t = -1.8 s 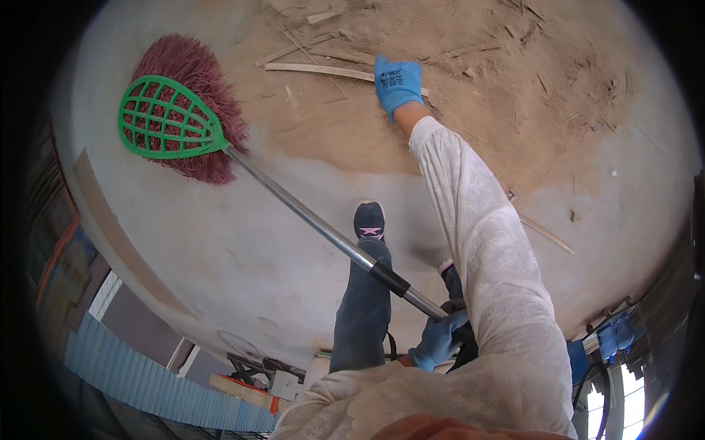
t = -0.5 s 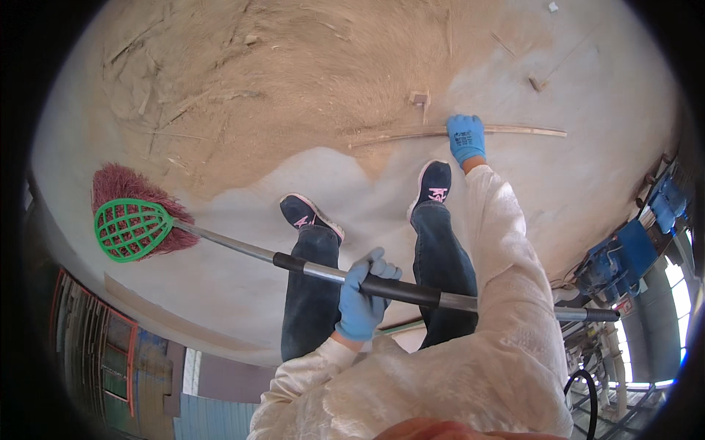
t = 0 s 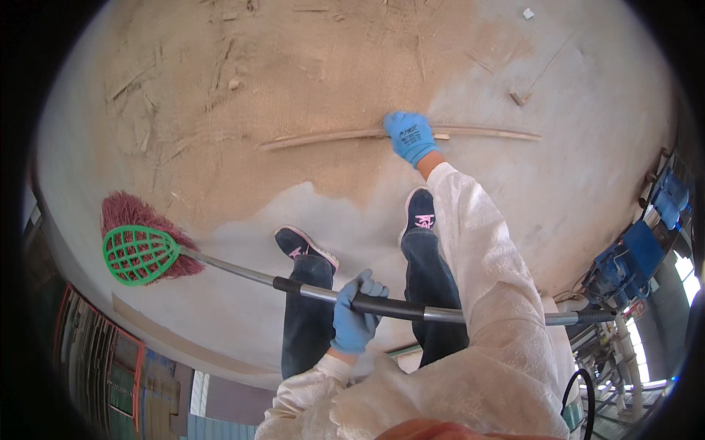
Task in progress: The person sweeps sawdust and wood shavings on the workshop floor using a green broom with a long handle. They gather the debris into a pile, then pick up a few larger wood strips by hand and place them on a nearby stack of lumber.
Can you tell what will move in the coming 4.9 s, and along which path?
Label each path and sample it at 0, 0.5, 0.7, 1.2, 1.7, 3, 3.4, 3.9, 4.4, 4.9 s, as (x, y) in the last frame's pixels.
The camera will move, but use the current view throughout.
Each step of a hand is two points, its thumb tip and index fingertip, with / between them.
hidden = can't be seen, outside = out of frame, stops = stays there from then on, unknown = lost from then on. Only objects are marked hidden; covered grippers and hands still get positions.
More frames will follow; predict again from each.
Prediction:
green broom with red bristles and long handle: (264, 279) (353, 279) (392, 257) (326, 420) outside (681, 313) hidden hidden hidden hidden
bunch of long thin wood strips: (402, 132) (495, 81) (512, 84) (477, 94) hidden (648, 313) (665, 269) (680, 218) hidden hidden
left hand: (352, 283)/(368, 274) (351, 277)/(366, 273) (352, 272)/(367, 268) (348, 280)/(350, 287) (326, 350)/(329, 358) (685, 244)/(683, 244) unknown
right hand: (397, 133)/(393, 123) (505, 105)/(512, 90) (518, 102)/(521, 94) (491, 124)/(490, 112) unknown

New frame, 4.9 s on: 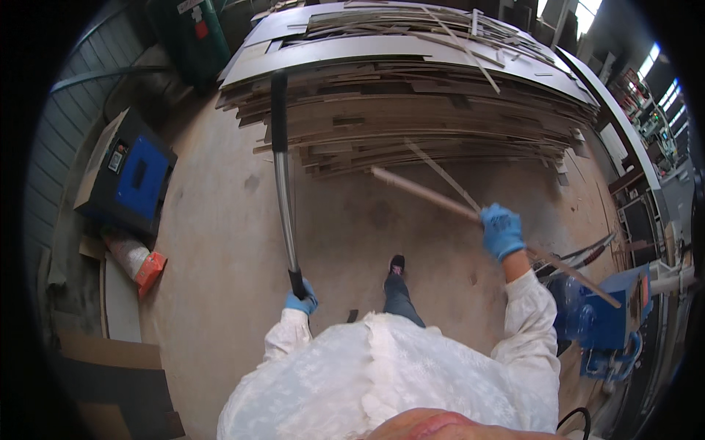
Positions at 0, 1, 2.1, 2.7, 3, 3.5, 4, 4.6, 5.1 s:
green broom with red bristles and long handle: (292, 262) (274, 143) (637, 232) stops
bunch of long thin wood strips: (490, 224) (342, 2) hidden hidden hidden hidden hidden hidden hidden
black platform cart with blue water jugs: (562, 302) (562, 302) (562, 302) (562, 302) (562, 302) (569, 299) (565, 302) (583, 301) (601, 286)
left hand: (296, 286)/(298, 281) (278, 158)/(280, 156) (333, 132)/(337, 143) (438, 149)/(434, 162) (484, 159)/(476, 167) (574, 194)/(568, 195) (601, 249)/(606, 256) (596, 266)/(594, 267) (613, 264)/(611, 275)
right hand: (489, 226)/(487, 220) (331, 10)/(327, 6) (446, 162)/(455, 160) (520, 229)/(522, 233) (567, 239)/(577, 243) (588, 255)/(591, 260) (586, 266)/(588, 269) (584, 301)/(586, 304) (581, 337)/(582, 345)

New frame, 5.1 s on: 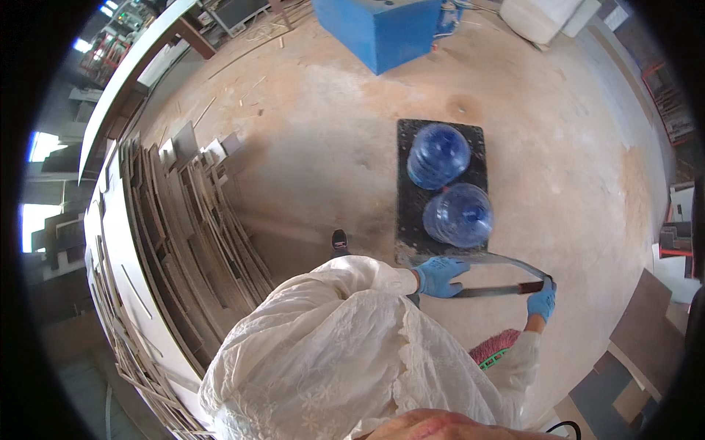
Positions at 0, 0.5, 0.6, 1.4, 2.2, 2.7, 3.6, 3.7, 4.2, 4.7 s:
long notched brown board: hidden (283, 4) (283, 4) (283, 4) (283, 4) (283, 4) (289, 11) (275, 19) (203, 47) (211, 47)
left hand: (460, 285)/(467, 267) (276, 208)/(274, 211) (272, 198)/(271, 202) (239, 145)/(240, 148) (221, 49)/(222, 51) (228, 32)/(228, 36) (249, 4)/(244, 9) (249, 2)/(241, 7) (218, 17)/(217, 21) (216, 13)/(217, 14)
right hand: (534, 291)/(541, 278) (447, 316)/(454, 317) (441, 295)/(446, 297) (331, 63)/(338, 65) (289, 24)/(295, 27) outside outside outside (221, 0)/(223, 0) (283, 17)/(285, 17)

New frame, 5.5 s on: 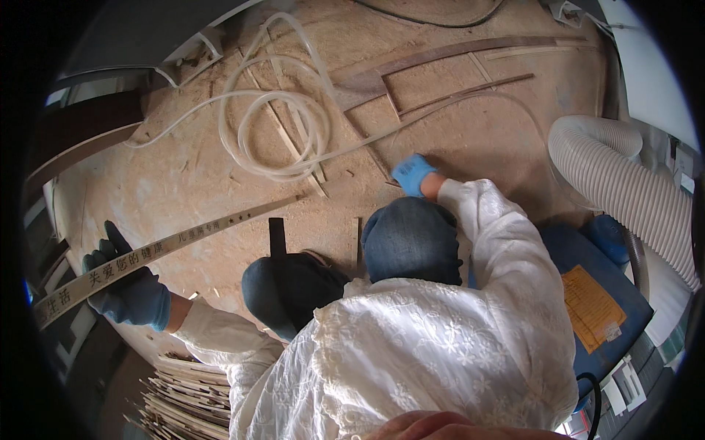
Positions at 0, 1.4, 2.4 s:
long notched brown board: (149, 255) (147, 264) (66, 344)
long narrow brown board: (452, 51) (470, 43) hidden
right hand: (400, 180)/(402, 180) (358, 72)/(350, 63) unknown

